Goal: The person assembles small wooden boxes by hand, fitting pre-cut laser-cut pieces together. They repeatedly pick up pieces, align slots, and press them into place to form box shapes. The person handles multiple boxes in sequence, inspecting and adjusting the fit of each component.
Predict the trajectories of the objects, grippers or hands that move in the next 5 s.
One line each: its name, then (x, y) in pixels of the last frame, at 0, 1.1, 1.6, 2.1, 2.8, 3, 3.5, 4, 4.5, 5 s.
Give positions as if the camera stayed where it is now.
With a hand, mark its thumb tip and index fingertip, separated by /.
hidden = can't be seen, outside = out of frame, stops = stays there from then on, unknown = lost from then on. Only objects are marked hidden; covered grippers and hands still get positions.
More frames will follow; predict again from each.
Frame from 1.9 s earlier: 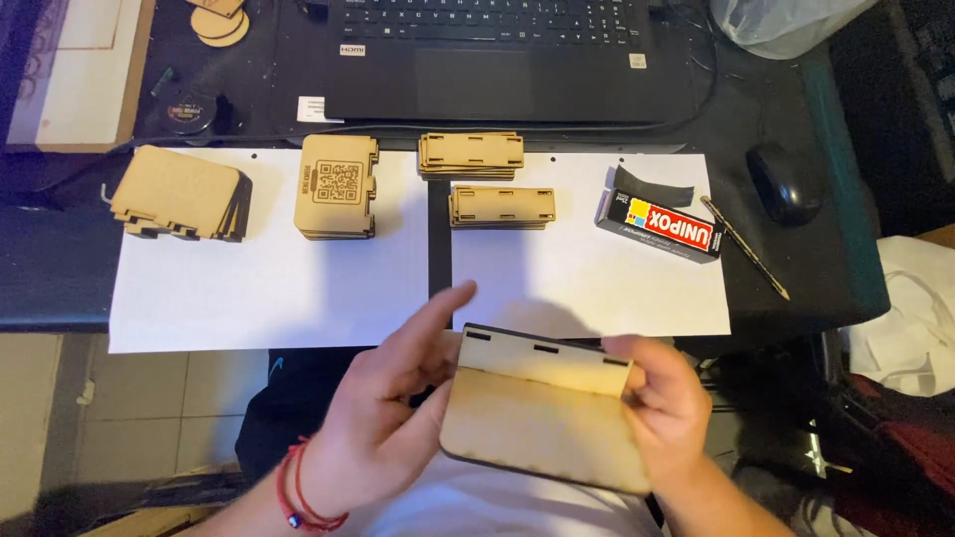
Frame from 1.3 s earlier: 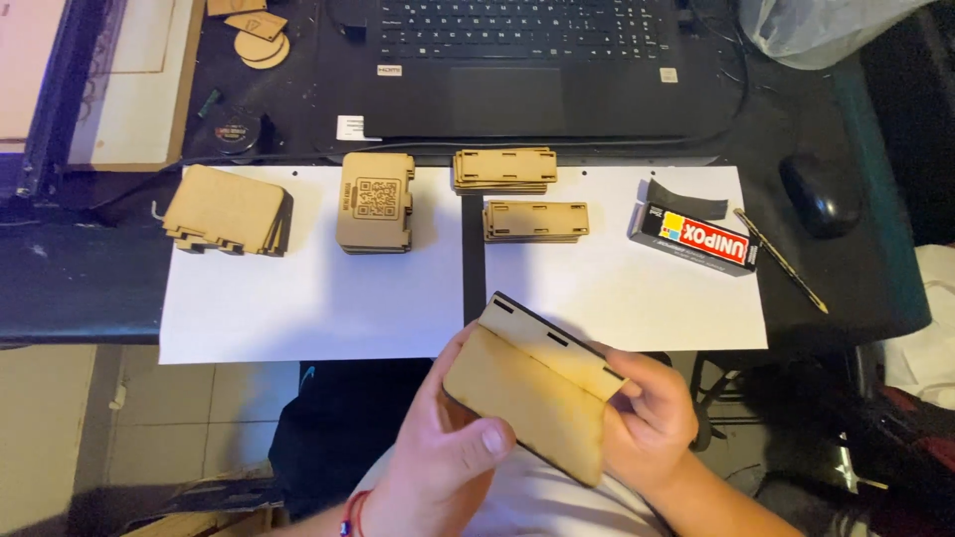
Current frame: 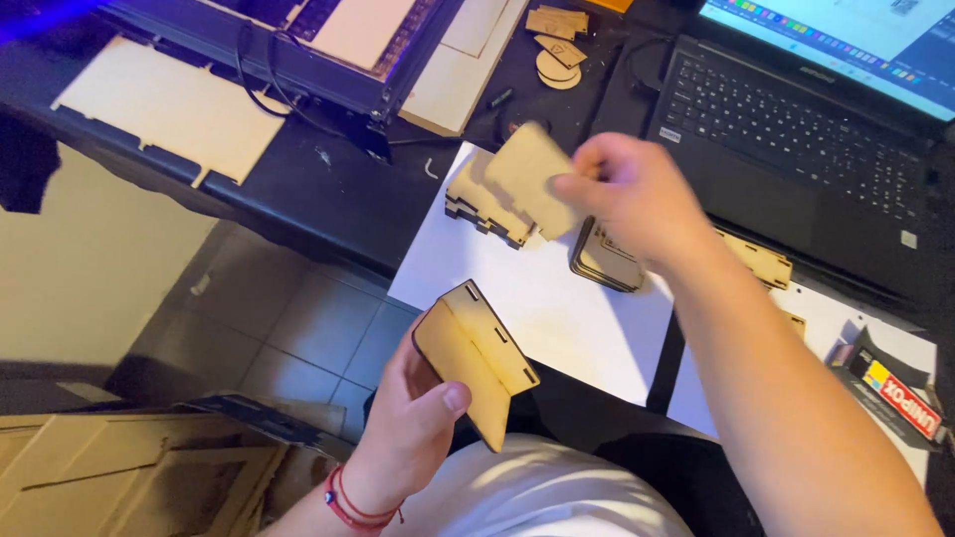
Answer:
wooden panel with QR code: (460, 373) (681, 463) (711, 453) (725, 473) (744, 512) (753, 517) (762, 484) (794, 478) hidden hidden
slotted wooden base strip: (491, 336) (678, 407) (701, 397) (707, 418) (726, 446) (733, 453) (763, 436) (786, 403) (779, 361) (804, 372)
plain tabbed wooden panel: (534, 179) (761, 471) (757, 452) (791, 475) (805, 500) (813, 511) (830, 500) (866, 493) hidden hidden
left hand: (462, 383)/(468, 308) (727, 509)/(688, 410) (756, 520)/(703, 385) (773, 536)/(740, 419) outside/(774, 447) outside/(773, 434) outside/(808, 420) (849, 494)/(846, 431) (842, 404)/(864, 397) (789, 336)/(806, 318)
right hand: (559, 183)/(579, 185) (798, 490)/(754, 473) (733, 483)/(834, 446) (756, 481)/(751, 423) (755, 498)/(788, 438) (743, 501)/(805, 442) outside/(776, 414) (761, 469)/(831, 403) (807, 398)/(800, 391) (837, 403)/(835, 358)

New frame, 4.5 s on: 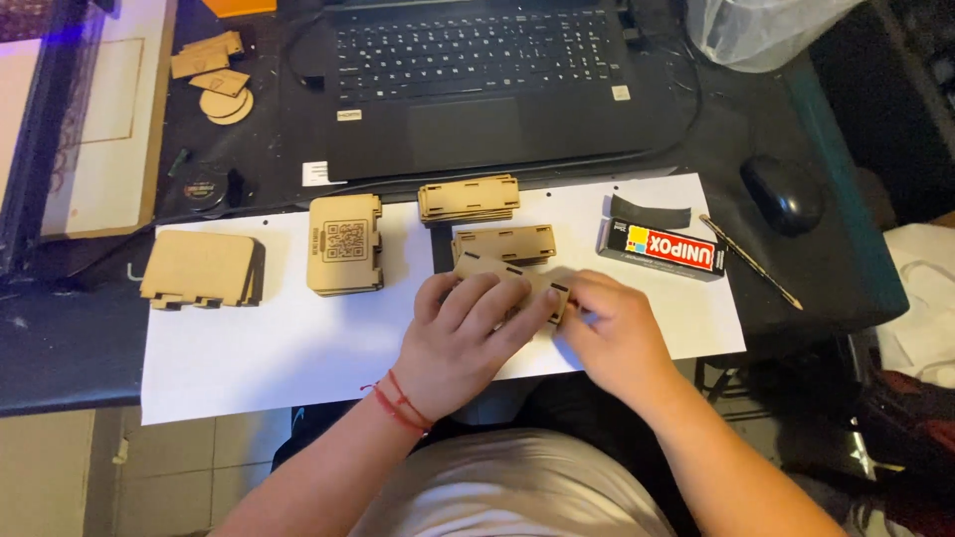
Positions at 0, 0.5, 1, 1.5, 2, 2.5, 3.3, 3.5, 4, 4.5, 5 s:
left hand: (538, 317)/(551, 300) (472, 276)/(492, 245) (470, 269)/(493, 253) (460, 322)/(470, 259) (432, 308)/(443, 290) (461, 320)/(447, 333) (426, 301)/(435, 289) (437, 303)/(441, 311) (438, 301)/(446, 308) (479, 350)/(458, 274) (478, 321)/(467, 279)
right hand: (559, 306)/(549, 304) (583, 297)/(561, 258) (556, 299)/(548, 276) (576, 287)/(565, 263) (490, 370)/(490, 278) (491, 366)/(489, 280) (491, 362)/(485, 281) (491, 359)/(485, 282) (487, 354)/(484, 280) (563, 331)/(568, 236) (563, 313)/(555, 264)

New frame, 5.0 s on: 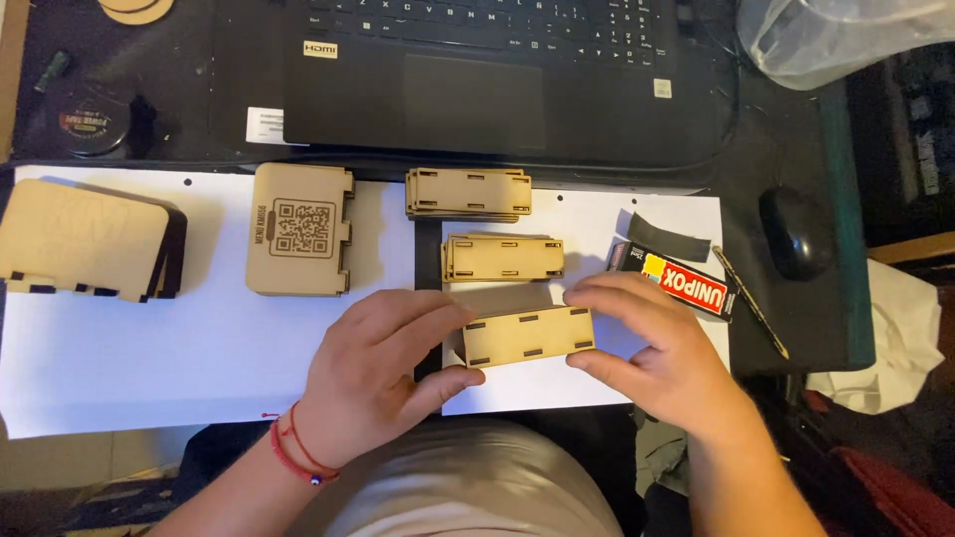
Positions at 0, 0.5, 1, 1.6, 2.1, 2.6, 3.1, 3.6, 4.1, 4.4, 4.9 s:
wooden panel with QR code: hidden hidden hidden hidden hidden hidden hidden (578, 356) (591, 409) (605, 448) (595, 472)
slotted wooden base strip: (530, 336) (530, 338) (530, 341) (540, 334) (540, 334) (540, 334) (540, 334) (532, 314) (544, 365) (560, 394) (541, 407)
plain tabbed wooden panel: hidden hidden hidden hidden hidden hidden hidden (605, 306) (617, 345) (628, 399) (607, 428)
left hand: (477, 376)/(467, 315) (480, 380)/(470, 317) (481, 380)/(469, 321) (547, 417)/(539, 315) (552, 424)/(576, 349) (552, 404)/(608, 343) (560, 400)/(600, 319) (547, 358)/(554, 287) (568, 388)/(580, 334) (614, 447)/(584, 373) (590, 475)/(556, 405)
right hand: (569, 359)/(568, 300) (569, 364)/(571, 305) (570, 366)/(569, 310) (614, 385)/(643, 310) (642, 415)/(650, 366) (653, 433)/(657, 390) (659, 447)/(666, 410) (661, 453)/(668, 419) (627, 427)/(599, 414) (581, 473)/(570, 427) (588, 478)/(561, 439)

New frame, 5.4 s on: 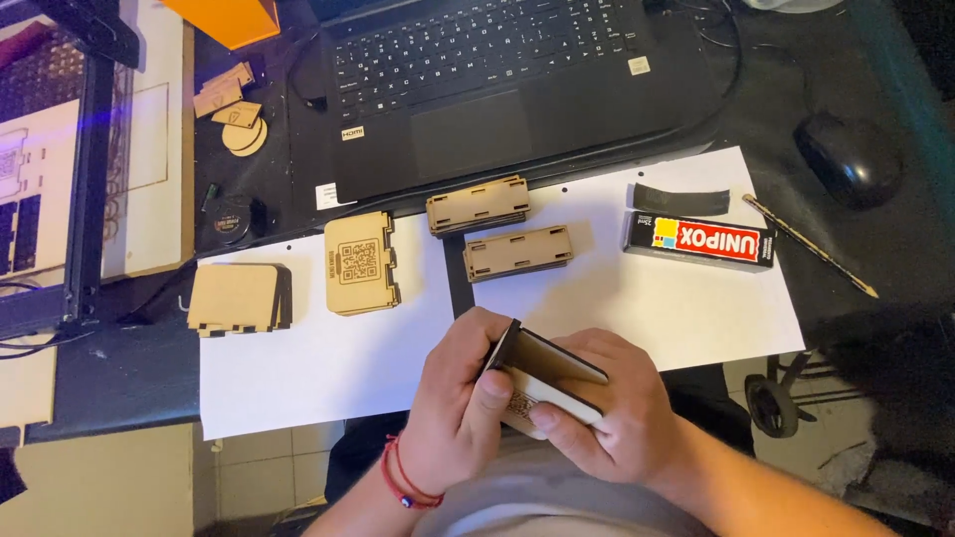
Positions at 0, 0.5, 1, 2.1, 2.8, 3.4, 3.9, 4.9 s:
wooden panel with QR code: (546, 407) (532, 394) (536, 413) (561, 371) (531, 388) (553, 363) (549, 363) (618, 325)
slotted wooden base strip: (500, 355) (483, 339) (488, 363) (503, 334) (497, 339) (515, 319) (498, 346) (556, 289)
plain tabbed wooden panel: (558, 359) (536, 345) (544, 367) (556, 313) (548, 342) (583, 304) (527, 403) (570, 357)
left hand: (493, 378)/(520, 357) (477, 366)/(506, 344) (488, 397)/(506, 353) (480, 358)/(518, 310) (432, 396)/(466, 350) (444, 412)/(472, 357) (438, 477)/(465, 345) (557, 335)/(560, 265)
right hand: (540, 409)/(531, 383) (531, 397)/(510, 366) (527, 420)/(495, 390) (545, 410)/(517, 357) (548, 383)/(547, 358) (576, 352)/(584, 321) (590, 316)/(549, 319) (613, 380)/(605, 253)

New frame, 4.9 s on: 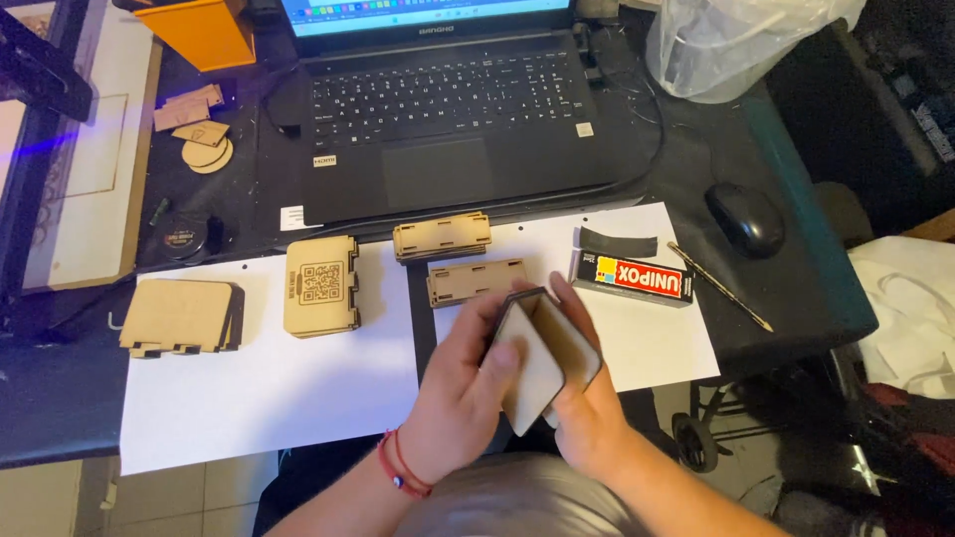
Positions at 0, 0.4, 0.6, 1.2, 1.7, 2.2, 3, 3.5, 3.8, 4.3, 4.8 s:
wooden panel with QR code: (570, 340) (549, 358) (534, 362) (537, 363) (539, 362) (537, 369) (520, 420) (506, 431) (512, 446) (541, 425) (538, 428)
slotted wooden base strip: (516, 309) (526, 329) (512, 336) (513, 339) (513, 338) (513, 343) (475, 384) (464, 400) (467, 415) (461, 408) (400, 368)
plain tabbed wooden panel: (528, 370) (516, 365) (499, 361) (500, 364) (501, 367) (502, 373) (498, 448) (487, 460) (489, 477) (495, 465) (396, 415)
left hand: (519, 347)/(520, 288) (555, 439)/(536, 307) (540, 428)/(531, 315) (538, 441)/(528, 309) (536, 448)/(524, 306) (540, 445)/(524, 309) (456, 400)/(498, 380) (444, 421)/(484, 393) (445, 446)/(485, 411) (432, 451)/(487, 406) (354, 363)/(439, 371)
right hand: (567, 386)/(558, 280) (562, 395)/(570, 276) (530, 431)/(556, 285) (525, 432)/(548, 288) (531, 419)/(524, 299) (528, 426)/(525, 304) (509, 414)/(492, 404) (488, 435)/(480, 424) (496, 446)/(489, 437) (455, 448)/(472, 434) (498, 451)/(487, 461)

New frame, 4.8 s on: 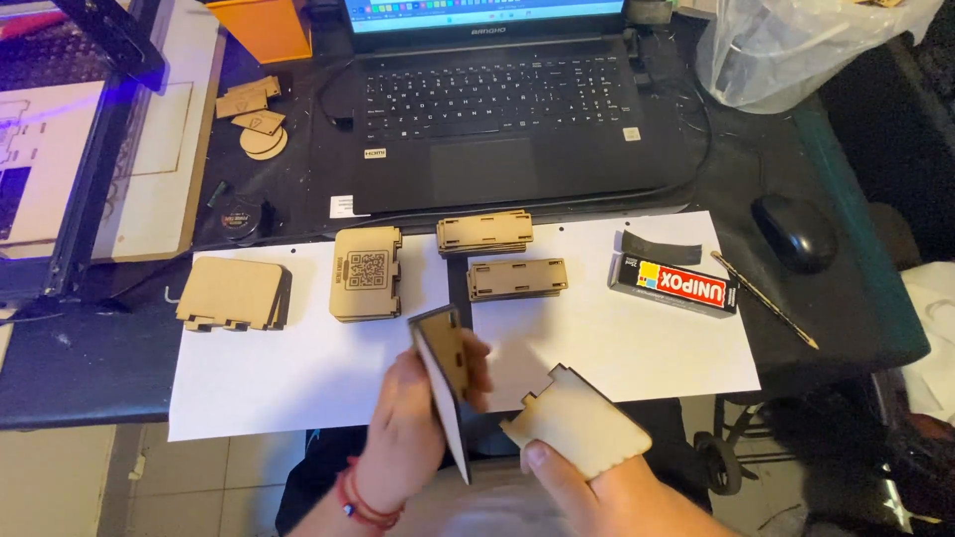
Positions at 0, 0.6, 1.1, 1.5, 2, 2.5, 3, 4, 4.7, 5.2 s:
wooden panel with QR code: (579, 425) (598, 407) (577, 400) (572, 416) (569, 418) (576, 424) (571, 414) (554, 407) (573, 410) (556, 418)
slotted wooden base strip: (448, 355) (492, 371) (508, 364) (504, 375) (500, 380) (502, 396) (504, 384) (451, 349) (481, 392) (478, 386)
plain tabbed wooden panel: (442, 400) (473, 406) (509, 427) (524, 445) (523, 450) (532, 464) (533, 455) (462, 407) (466, 433) (483, 442)
left hand: (406, 345)/(483, 361) (448, 344)/(541, 348) (472, 365)/(529, 381) (471, 385)/(533, 355) (459, 393)/(526, 356) (466, 414)/(545, 381) (471, 404)/(547, 367) (408, 345)/(480, 330) (428, 354)/(512, 350) (430, 366)/(510, 359)
right hand: (539, 444)/(525, 454) (553, 443)/(515, 409) (549, 444)/(552, 456) (552, 454)/(558, 450) (553, 454)/(566, 453) (551, 468)/(567, 459) (558, 457)/(568, 450) (538, 440)/(564, 458) (553, 450)/(580, 471) (540, 458)/(574, 479)

